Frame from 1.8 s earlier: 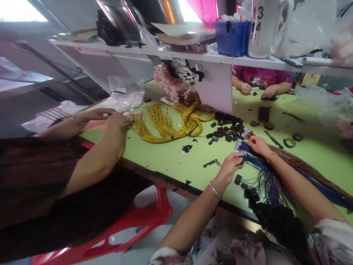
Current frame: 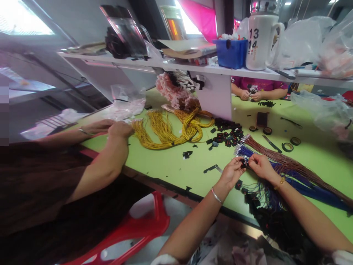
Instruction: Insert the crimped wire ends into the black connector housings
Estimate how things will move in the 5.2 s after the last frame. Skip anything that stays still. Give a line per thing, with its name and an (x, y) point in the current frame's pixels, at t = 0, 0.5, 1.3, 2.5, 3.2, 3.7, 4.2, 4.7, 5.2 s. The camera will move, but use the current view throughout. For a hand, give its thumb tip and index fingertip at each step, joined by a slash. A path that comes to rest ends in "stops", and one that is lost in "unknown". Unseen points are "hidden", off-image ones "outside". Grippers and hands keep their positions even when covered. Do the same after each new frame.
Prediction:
black connector housing: hidden hidden hidden hidden hidden hidden hidden (217, 145) (244, 161)
left hand: (243, 163)/(242, 160) (244, 163)/(242, 160) (243, 164)/(241, 161) (242, 163)/(242, 160) (246, 165)/(244, 162) (251, 172)/(252, 168) (256, 178)/(263, 174) (219, 148)/(221, 145) (243, 160)/(243, 158)
right hand: (250, 163)/(252, 166) (250, 163)/(252, 168) (253, 153)/(252, 157) (250, 164)/(250, 167) (249, 166)/(251, 170) (252, 159)/(253, 164) (252, 162)/(252, 164) (253, 160)/(253, 163) (250, 165)/(251, 167)

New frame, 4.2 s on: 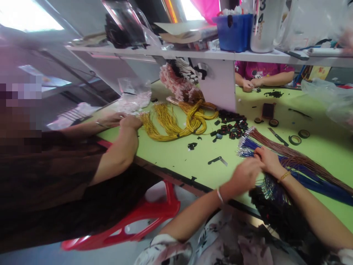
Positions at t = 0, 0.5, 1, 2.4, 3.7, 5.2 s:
black connector housing: hidden (220, 136) (248, 154) (248, 156) (251, 157) (249, 160)
blue crimped wire: hidden (294, 173) (294, 174) (274, 171) hidden hidden
left hand: (259, 170)/(267, 167) (223, 140)/(225, 137) (246, 152)/(247, 150) (251, 155)/(248, 154) (250, 156)/(249, 153) (252, 157)/(249, 156)
right hand: (256, 154)/(256, 156) (257, 153)/(257, 156) (253, 158)/(254, 160) (259, 142)/(260, 143) (257, 159)/(259, 163) (253, 137)/(253, 139)

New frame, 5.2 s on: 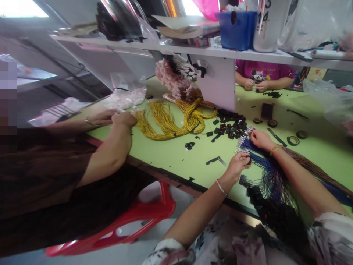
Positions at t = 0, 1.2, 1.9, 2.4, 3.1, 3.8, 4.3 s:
black connector housing: hidden hidden hidden hidden (224, 136) (246, 154) (246, 155)
brown crimped wire: (301, 160) (301, 168) (301, 169) hidden hidden hidden hidden
left hand: (252, 158)/(249, 156) (249, 157)/(247, 155) (253, 159)/(249, 159) (289, 217)/(304, 219) (227, 138)/(227, 139) (244, 153)/(246, 149) (244, 154)/(245, 151)
right hand: (252, 137)/(252, 139) (256, 159)/(257, 161) (255, 162)/(256, 165) (257, 158)/(256, 159) (258, 156)/(258, 159) (252, 158)/(252, 161) (252, 159)/(253, 163)

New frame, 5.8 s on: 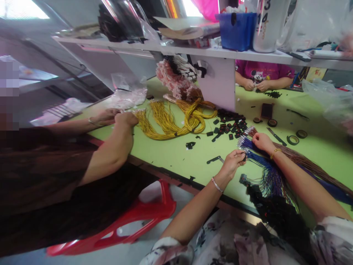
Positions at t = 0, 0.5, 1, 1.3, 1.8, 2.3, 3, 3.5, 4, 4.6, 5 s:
brown crimped wire: hidden hidden hidden hidden hidden hidden (303, 160) (303, 157) (298, 159) (297, 163) (296, 164)
right hand: (254, 140)/(254, 142) (256, 136)/(255, 138) (254, 147)/(255, 149) (255, 158)/(256, 159) (254, 158)/(254, 160) (252, 161)/(253, 164) (257, 139)/(258, 139) (259, 132)/(260, 135) (254, 147)/(255, 148) (255, 157)/(257, 159) (254, 159)/(254, 160)

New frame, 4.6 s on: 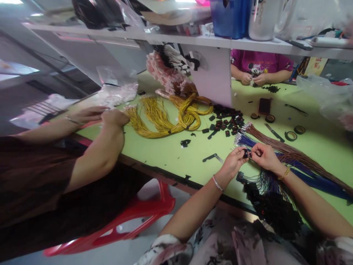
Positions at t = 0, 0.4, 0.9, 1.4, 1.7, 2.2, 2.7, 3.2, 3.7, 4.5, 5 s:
black connector housing: hidden hidden hidden hidden (228, 132) (222, 137) (240, 147) (242, 149) (244, 150) (245, 155) (244, 154)
blue crimped wire: hidden hidden hidden hidden (291, 172) (288, 170) (288, 170) (289, 170) (289, 170) (288, 170) (270, 167)
left hand: (246, 151)/(245, 150) (248, 153)/(246, 154) (249, 155)/(246, 157) (277, 194)/(285, 191) (229, 137)/(233, 132) (229, 138)/(225, 137) (240, 145)/(239, 141) (242, 146)/(242, 141) (244, 151)/(245, 145) (248, 155)/(247, 151) (247, 153)/(246, 150)
right hand: (253, 154)/(254, 156) (251, 156)/(251, 158) (251, 157)/(252, 160) (253, 156)/(251, 157) (253, 155)/(252, 158) (250, 154)/(252, 157) (248, 155)/(249, 157) (250, 152)/(252, 156) (250, 155)/(253, 159) (249, 156)/(251, 161) (258, 139)/(259, 142)

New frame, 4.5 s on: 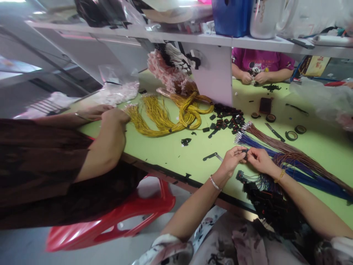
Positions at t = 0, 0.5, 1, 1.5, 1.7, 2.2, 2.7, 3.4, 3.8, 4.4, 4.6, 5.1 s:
black connector housing: (245, 154) (245, 153) (246, 154) (250, 150) (251, 149) (248, 150) stops
blue crimped wire: (288, 170) (270, 167) (271, 167) hidden hidden hidden hidden hidden hidden hidden hidden hidden
left hand: (248, 154)/(247, 150) (247, 153)/(247, 150) (248, 153)/(248, 150) (253, 149)/(254, 144) (255, 150)/(255, 146) (248, 149)/(248, 145) stops
right hand: (249, 155)/(251, 160) (259, 139)/(259, 141) (248, 135)/(248, 137) (246, 136)/(247, 137) (257, 128)/(257, 130) (255, 149)/(255, 151) (255, 153)/(257, 156) (252, 153)/(252, 156) (250, 153)/(252, 157) (260, 131)/(261, 133) (252, 128)/(253, 131) (254, 149)/(255, 150)

